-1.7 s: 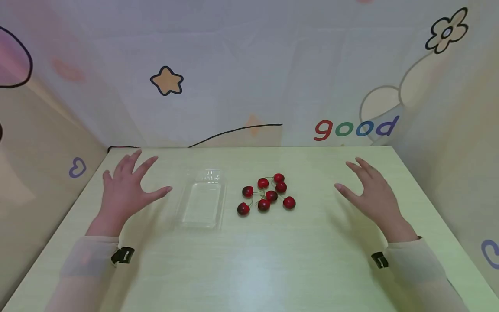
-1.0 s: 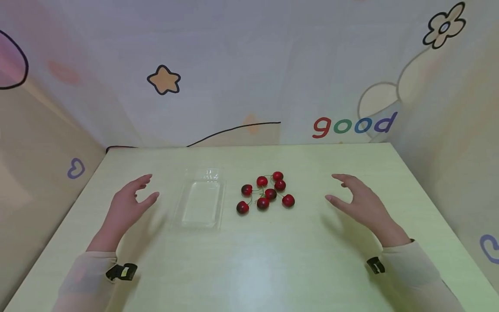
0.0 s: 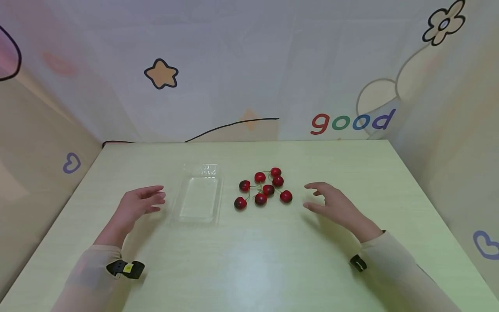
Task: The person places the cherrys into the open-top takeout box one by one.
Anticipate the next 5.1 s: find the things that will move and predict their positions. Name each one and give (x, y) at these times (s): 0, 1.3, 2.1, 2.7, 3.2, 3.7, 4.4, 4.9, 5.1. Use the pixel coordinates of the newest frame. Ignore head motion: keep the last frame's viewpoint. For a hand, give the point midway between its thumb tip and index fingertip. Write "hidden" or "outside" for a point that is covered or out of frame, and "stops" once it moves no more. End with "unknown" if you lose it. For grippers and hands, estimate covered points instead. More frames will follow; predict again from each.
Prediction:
red cherry: (286, 197) (286, 197) (285, 197) (286, 196) (287, 196) (289, 191) (290, 184) (289, 180) (288, 181)
left hand: (173, 188) (179, 193) stops
right hand: (303, 193) (288, 192) (284, 193) (285, 193) (286, 193) (287, 189) (287, 183) (287, 179) (286, 179)

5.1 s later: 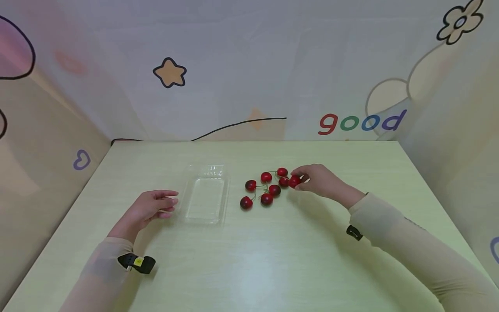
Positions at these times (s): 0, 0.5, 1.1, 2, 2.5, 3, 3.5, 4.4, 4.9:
red cherry: (295, 181) (288, 176) (270, 173) (247, 166) (233, 164) (222, 165) (213, 170) (213, 175) (214, 179)
right hand: (292, 180) (286, 175) (271, 172) (249, 166) (236, 165) (226, 166) (219, 170) (218, 175) (218, 179)

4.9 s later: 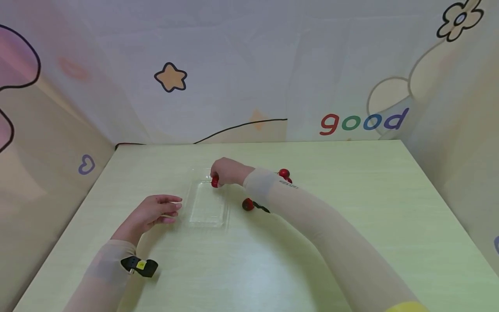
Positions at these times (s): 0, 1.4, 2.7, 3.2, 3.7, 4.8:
right hand: (220, 181) (224, 181) (221, 176) (224, 176) (236, 174) (274, 180)

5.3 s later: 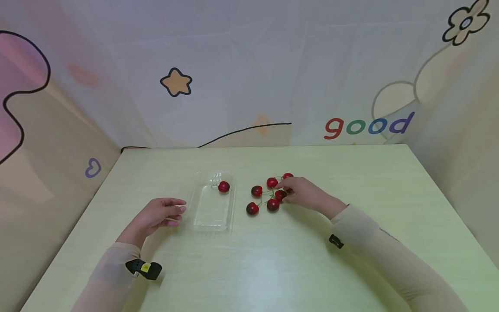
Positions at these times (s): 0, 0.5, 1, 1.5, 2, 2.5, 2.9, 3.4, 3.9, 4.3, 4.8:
red cherry: (281, 196) (281, 195) (280, 195) (286, 196) (293, 193) (293, 189) (287, 185) (278, 178) (262, 179) (250, 180) (242, 182)
right hand: (280, 193) (279, 194) (278, 195) (283, 195) (289, 193) (291, 190) (285, 185) (276, 179) (262, 178) (251, 180) (243, 182)

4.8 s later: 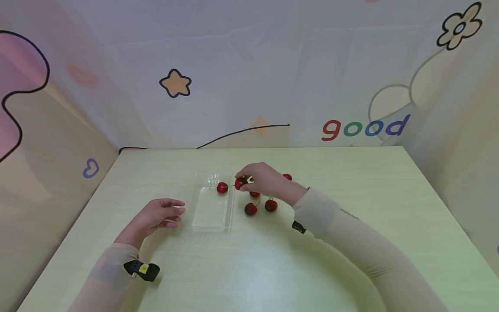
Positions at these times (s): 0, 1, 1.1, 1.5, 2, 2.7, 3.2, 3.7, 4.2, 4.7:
red cherry: (240, 183) (220, 189) (218, 190) (217, 191) (218, 193) (219, 196) stops
right hand: (242, 182) (222, 188) (221, 189) (220, 191) (221, 192) (224, 195) (225, 194) stops

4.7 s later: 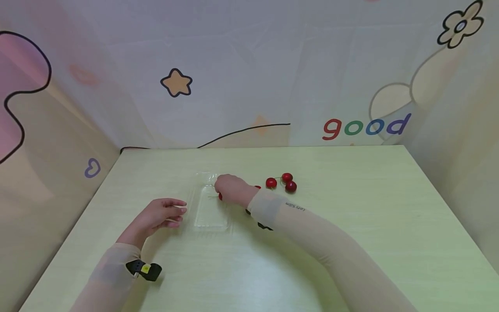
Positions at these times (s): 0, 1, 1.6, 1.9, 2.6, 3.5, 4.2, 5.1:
right hand: (228, 192) (221, 186) (237, 176) (253, 176) (281, 180) (293, 181) (289, 185) (289, 185)

